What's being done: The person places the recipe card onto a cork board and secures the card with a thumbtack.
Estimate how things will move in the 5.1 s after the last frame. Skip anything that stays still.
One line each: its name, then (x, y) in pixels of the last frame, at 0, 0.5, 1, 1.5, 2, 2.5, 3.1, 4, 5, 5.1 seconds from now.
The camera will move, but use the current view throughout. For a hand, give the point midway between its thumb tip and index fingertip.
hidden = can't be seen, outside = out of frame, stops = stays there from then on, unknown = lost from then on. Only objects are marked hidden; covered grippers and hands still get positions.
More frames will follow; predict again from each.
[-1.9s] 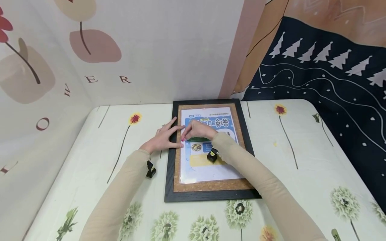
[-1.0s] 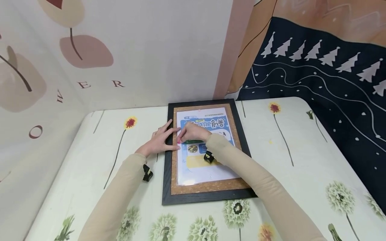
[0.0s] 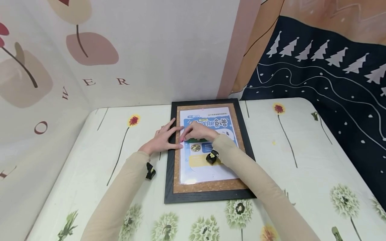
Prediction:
right hand: (176, 140) (185, 135) (194, 134) (205, 131) (215, 133) (223, 131) (234, 132) (254, 136) (273, 140) (272, 141)

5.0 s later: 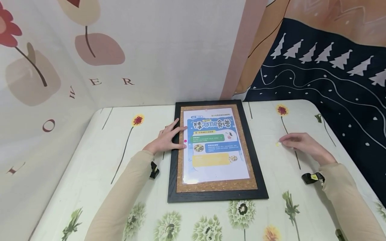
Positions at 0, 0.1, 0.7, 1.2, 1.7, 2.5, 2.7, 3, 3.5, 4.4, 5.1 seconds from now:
white thumbtack: hidden hidden (275, 141) (274, 141) (269, 138) (260, 134) (258, 133) (254, 133) (249, 132) (241, 134) (240, 134)
right hand: (276, 141) (276, 142) (272, 142) (269, 141) (264, 137) (257, 132) (253, 132) (250, 133) (245, 133) (237, 133) (236, 133)

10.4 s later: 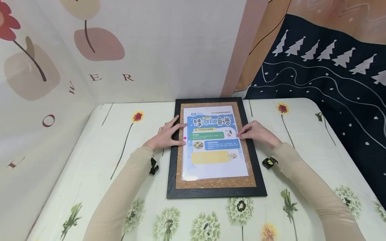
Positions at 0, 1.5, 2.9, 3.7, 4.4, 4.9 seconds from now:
right hand: (233, 137) (238, 135) (258, 136) (272, 139) (270, 144) (267, 142)

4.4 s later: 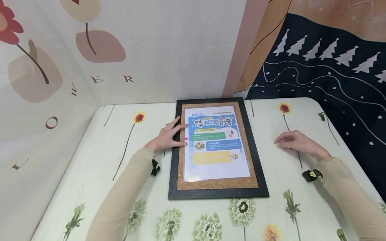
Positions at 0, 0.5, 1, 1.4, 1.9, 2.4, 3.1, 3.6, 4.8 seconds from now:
yellow thumbtack: (276, 143) (273, 141) (269, 140) (263, 137) (258, 134) (251, 131) (237, 132) (230, 137) (218, 150)
right hand: (271, 144) (269, 142) (264, 139) (260, 137) (255, 135) (247, 131) (234, 133) (226, 138) (212, 152)

